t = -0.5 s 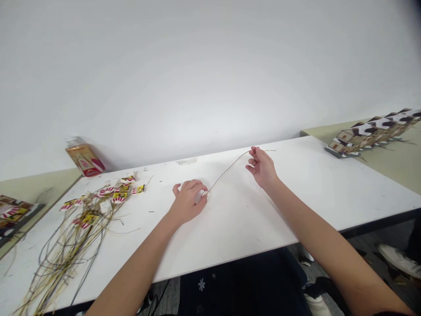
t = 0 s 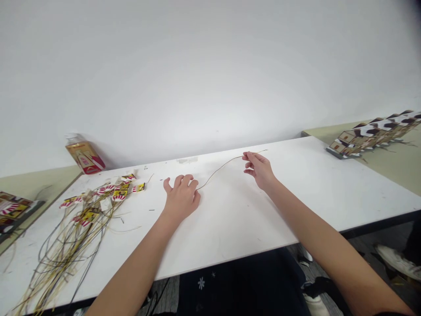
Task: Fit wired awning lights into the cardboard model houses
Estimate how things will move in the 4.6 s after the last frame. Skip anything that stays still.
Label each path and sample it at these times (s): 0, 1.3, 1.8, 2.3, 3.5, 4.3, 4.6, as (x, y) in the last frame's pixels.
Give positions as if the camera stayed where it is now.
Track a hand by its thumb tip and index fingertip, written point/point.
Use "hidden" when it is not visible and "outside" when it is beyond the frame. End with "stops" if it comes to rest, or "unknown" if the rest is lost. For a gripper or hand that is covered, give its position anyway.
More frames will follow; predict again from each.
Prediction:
cardboard model house: (343, 145) (343, 145) (340, 141) (339, 140) (216, 166) stops
left hand: (193, 192)/(198, 188) (209, 189)/(212, 192) (206, 187)/(209, 190) (207, 187)/(210, 191) (203, 183)/(206, 184) (208, 186)/(212, 180) (208, 185)/(213, 176)

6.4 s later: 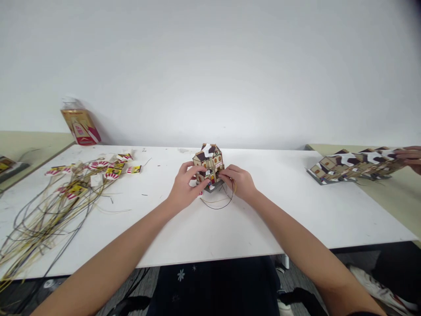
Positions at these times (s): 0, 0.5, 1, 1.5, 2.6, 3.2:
red-striped wired awning light: (199, 190) (199, 192) (199, 192) (198, 193) (215, 184) (220, 176)
left hand: (207, 180)/(206, 171) (207, 179)/(206, 170) (207, 179)/(206, 169) (204, 175)/(201, 165) (203, 174)/(199, 165) (201, 170)/(194, 163)
right hand: (221, 174)/(218, 175) (221, 187)/(219, 177) (227, 180)/(220, 175) (227, 172)/(222, 173) (263, 167)/(258, 167) (264, 169)/(257, 169)

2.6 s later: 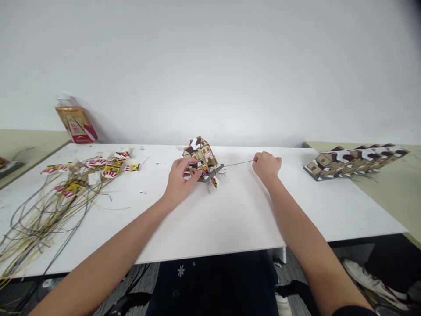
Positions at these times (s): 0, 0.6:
red-striped wired awning light: (214, 182) (218, 173)

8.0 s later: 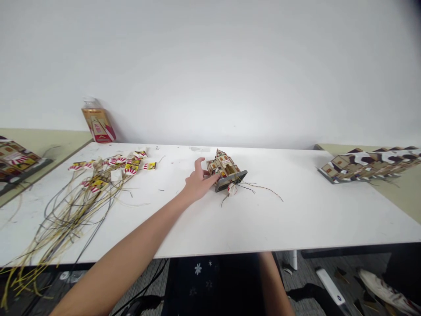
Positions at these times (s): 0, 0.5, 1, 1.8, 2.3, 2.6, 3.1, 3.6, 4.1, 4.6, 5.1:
cardboard model house: (224, 169) (224, 170) (225, 167) (220, 166) (217, 162) (217, 160) (217, 162) (221, 165) (220, 165) (220, 167) (220, 168)
red-striped wired awning light: (232, 189) (232, 189) (232, 189) (231, 183) (232, 181) (231, 185) (237, 174) (233, 172) (231, 169) (230, 172) (226, 175)
left hand: (219, 173)/(206, 160) (219, 173)/(205, 160) (218, 171)/(202, 158) (215, 168)/(197, 161) (213, 167)/(193, 157) (215, 171)/(194, 152) (216, 175)/(196, 152) (218, 177)/(199, 153) (218, 177)/(201, 154) (217, 178)/(208, 156) (224, 180)/(207, 157)

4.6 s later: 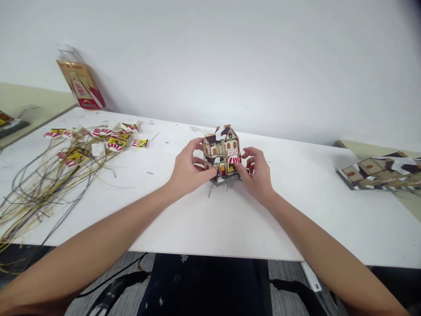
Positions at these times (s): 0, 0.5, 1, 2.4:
red-striped wired awning light: (234, 162) (228, 166) stops
left hand: (217, 169)/(209, 140) (225, 173)/(208, 141) stops
right hand: (236, 164)/(243, 151) (227, 171)/(238, 148) (229, 171)/(233, 150) (229, 172)/(230, 155)

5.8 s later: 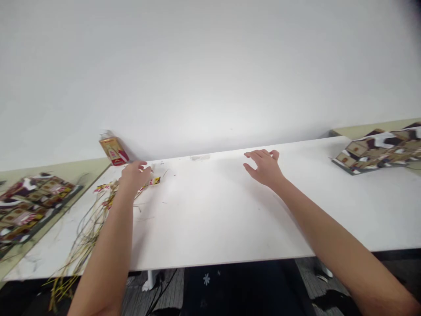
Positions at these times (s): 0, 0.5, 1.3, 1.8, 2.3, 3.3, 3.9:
cardboard model house: (353, 155) (353, 155) (343, 149) (344, 146) (320, 144) (222, 173) (214, 175)
red-striped wired awning light: hidden hidden hidden hidden hidden (193, 179) (216, 199)
left hand: (148, 169)/(143, 166) (147, 176)/(143, 176) (138, 165)/(137, 168) (141, 165)/(140, 167) (143, 165)/(142, 168) (183, 179)/(184, 180) (203, 195)/(208, 198)
right hand: (247, 163)/(245, 157) (299, 138)/(326, 123) (333, 149)/(380, 146) (345, 141)/(382, 148) (313, 140)/(342, 140) (219, 186)/(232, 157) (211, 205)/(214, 192)

